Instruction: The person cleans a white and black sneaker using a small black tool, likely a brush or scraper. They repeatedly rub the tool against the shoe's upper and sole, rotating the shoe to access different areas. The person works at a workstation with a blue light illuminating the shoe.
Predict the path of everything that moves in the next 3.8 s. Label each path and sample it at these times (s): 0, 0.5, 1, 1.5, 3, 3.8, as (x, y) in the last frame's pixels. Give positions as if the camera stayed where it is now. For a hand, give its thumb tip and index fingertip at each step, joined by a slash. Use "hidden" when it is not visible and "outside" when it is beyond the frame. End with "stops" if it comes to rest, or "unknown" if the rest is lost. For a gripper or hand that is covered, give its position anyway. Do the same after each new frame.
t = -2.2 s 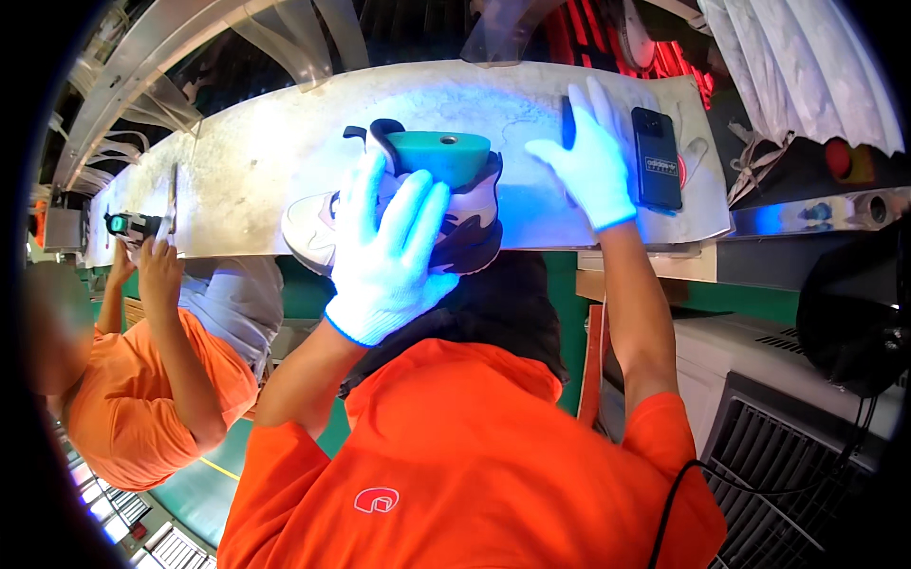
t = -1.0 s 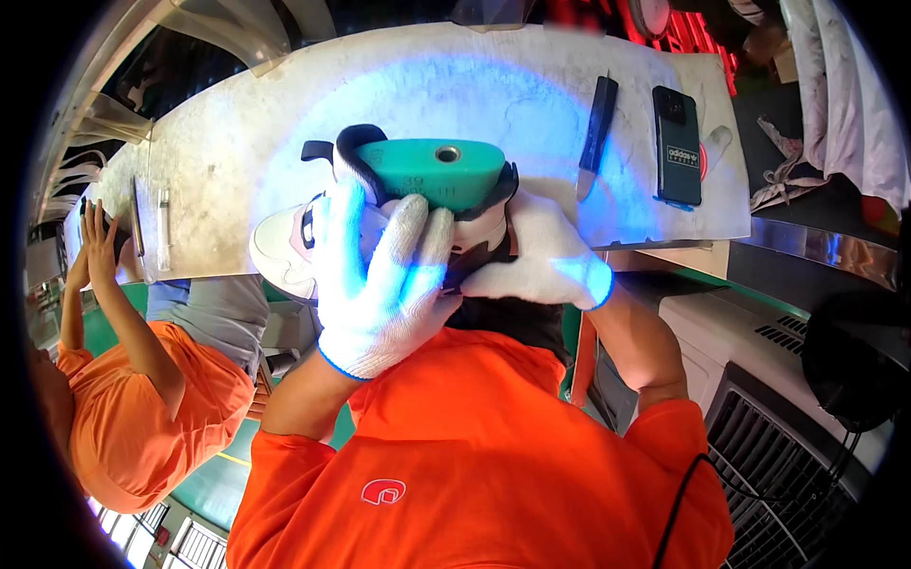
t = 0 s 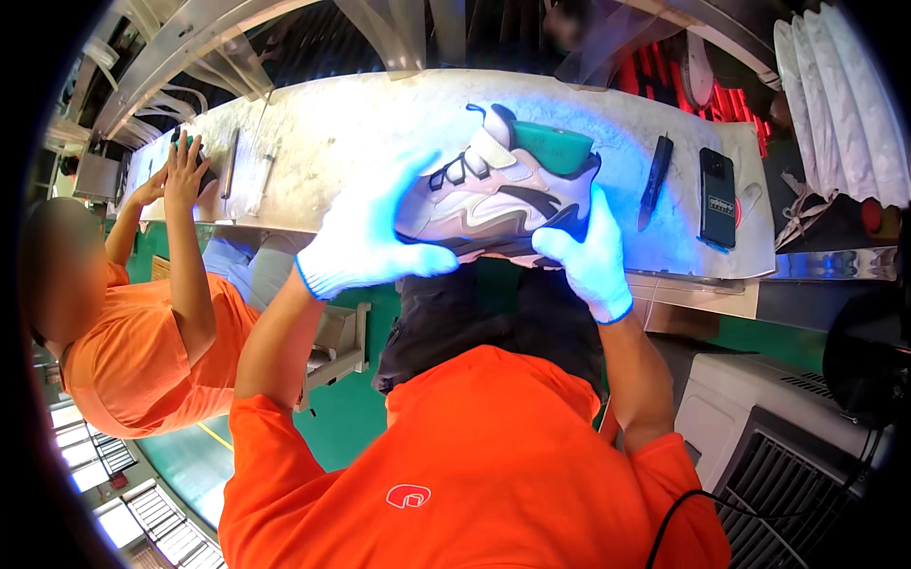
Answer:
white and black sneaker with pink sole on green last: (491, 199) (512, 199) (497, 205) (474, 250) (524, 208) (537, 163)
left hand: (444, 257)/(427, 146) (495, 255)/(469, 142) (441, 208)/(404, 143) (412, 242)/(376, 150) (478, 156)/(458, 91) (501, 207)/(496, 116)
right hand: (535, 232)/(561, 185) (533, 243)/(558, 189) (533, 244)/(565, 192) (540, 267)/(549, 222) (532, 284)/(555, 223) (629, 179)/(676, 151)

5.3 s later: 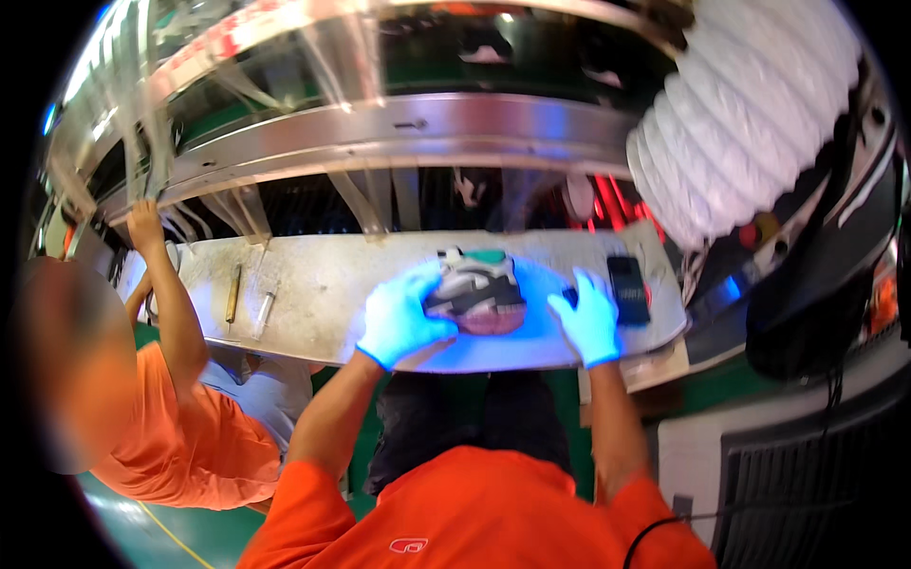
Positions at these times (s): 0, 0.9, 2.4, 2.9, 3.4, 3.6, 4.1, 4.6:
white and black sneaker with pink sole on green last: (470, 294) outside hidden hidden hidden hidden hidden hidden
white sneaker upper on green last: (578, 195) (578, 195) hidden (457, 318) (412, 315) (407, 315) (418, 308) (444, 295)
left hand: (451, 329)/(442, 274) (416, 321)/(401, 305) (415, 323)/(401, 309) (467, 340)/(461, 308) (445, 352)/(399, 311) (441, 355)/(394, 315) (434, 368)/(393, 327) (440, 352)/(447, 325)
right hand: (555, 300)/(576, 276) outside (583, 199)/(588, 196) (499, 368)/(507, 344) (591, 76)/(613, 70) (582, 65)/(592, 63) (504, 410)/(507, 394) (525, 388)/(522, 366)

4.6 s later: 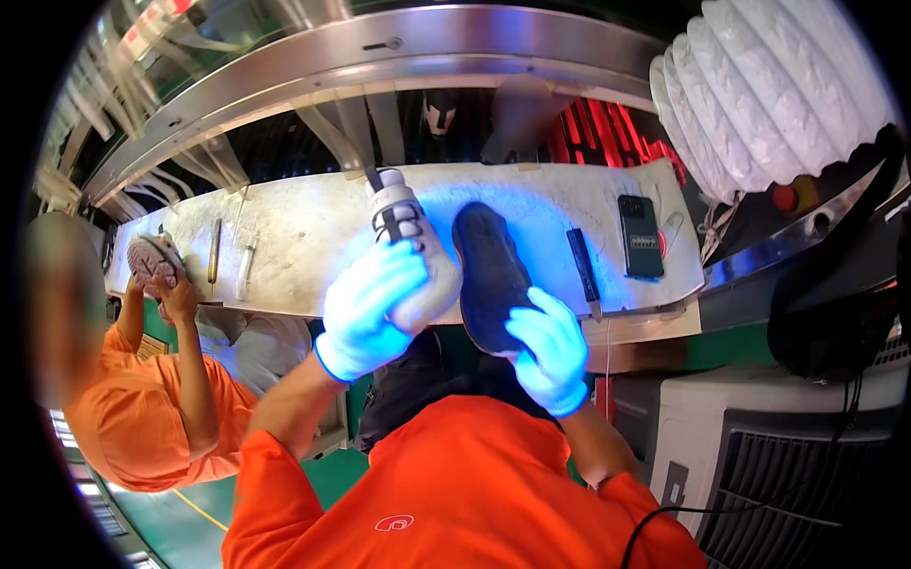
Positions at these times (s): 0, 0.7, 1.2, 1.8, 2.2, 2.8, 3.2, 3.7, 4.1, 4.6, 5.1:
white sneaker upper on green last: (410, 249) (471, 282) (468, 308) (469, 310) (472, 305) (477, 301) (484, 303) (479, 301) (467, 306) (432, 310) (444, 305)
black and pink shoe sole: (491, 277) (508, 358) (488, 388) (492, 386) (495, 383) (495, 379) (482, 384) (487, 385) (486, 397) (403, 393) (428, 387)
left hand: (421, 306)/(427, 276) (472, 346)/(472, 336) (488, 404)/(457, 387) (493, 397)/(457, 397) (490, 401)/(458, 391) (485, 402)/(443, 370) (468, 406)/(462, 328) (459, 413)/(465, 334) (443, 400)/(442, 350) (356, 381)/(365, 346) (408, 412)/(402, 340)
right hand: (520, 346)/(516, 322) (527, 357)/(530, 319) (493, 393)/(511, 376) (490, 393)/(515, 384) (496, 386)/(519, 386) (492, 392)/(519, 365) (471, 384)/(522, 327) (466, 389)/(509, 326) (443, 400)/(476, 338) (388, 395)/(399, 339) (419, 395)/(426, 342)

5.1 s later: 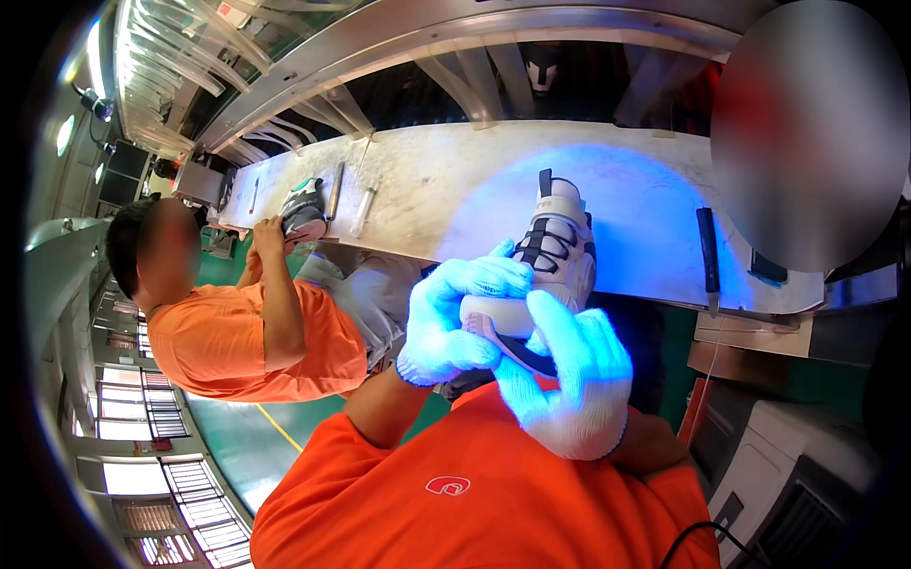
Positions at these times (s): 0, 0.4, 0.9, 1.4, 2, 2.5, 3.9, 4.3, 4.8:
white sneaker upper on green last: (545, 263) (543, 271) (543, 277) (544, 281) (538, 276) (501, 349) (516, 306) (475, 341) (482, 335)
black and pink shoe sole: (515, 349) (529, 353) (536, 358) (540, 367) (534, 368) hidden (522, 387) (513, 377) (509, 372)
black-handled scraper tool: (709, 257) (709, 257) (666, 260) (629, 277) (609, 277) (595, 275) (571, 287) (538, 277) (565, 277)
left hand: (489, 370)/(500, 294) (490, 377)/(504, 301) (492, 385)/(499, 302) (502, 397)/(511, 314) (510, 396)/(520, 316) (517, 379)/(520, 316) (499, 404)/(506, 341) (481, 397)/(485, 326) (483, 389)/(484, 316)
right hand: (505, 355)/(521, 300) (631, 291)/(665, 252) (684, 214)/(663, 196) (701, 204)/(646, 211) (690, 209)/(624, 204) (686, 196)/(603, 194) (626, 209)/(563, 217) (587, 186)/(526, 203) (604, 191)/(554, 200)

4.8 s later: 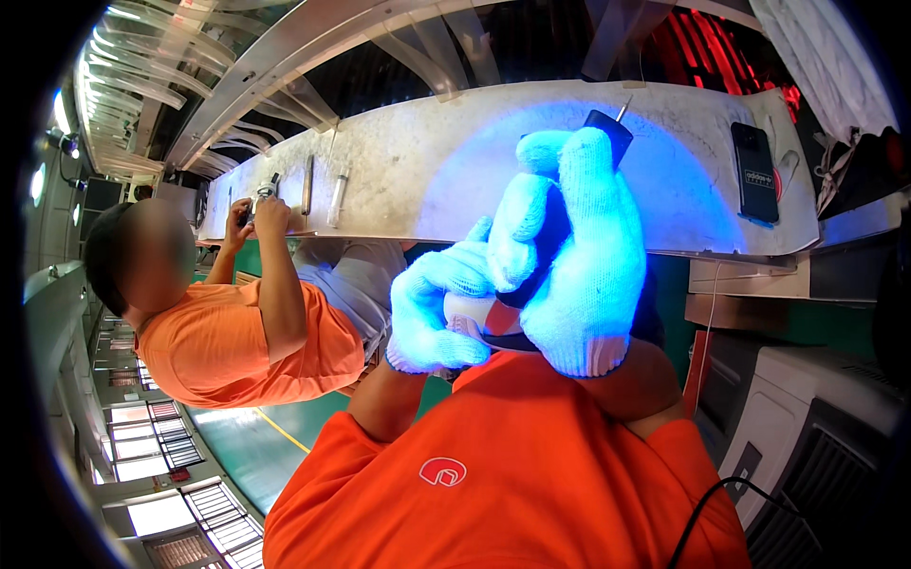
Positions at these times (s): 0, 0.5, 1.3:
white sneaker upper on green last: (473, 306) (469, 318) (488, 284)
black-handled scraper tool: (552, 228) (525, 245) (554, 244)
left hand: (481, 363)/(473, 285) (492, 378)/(482, 301) (488, 378)/(476, 302)
right hand: (583, 132)/(530, 150) (537, 136)/(497, 165) (600, 154)/(539, 164)

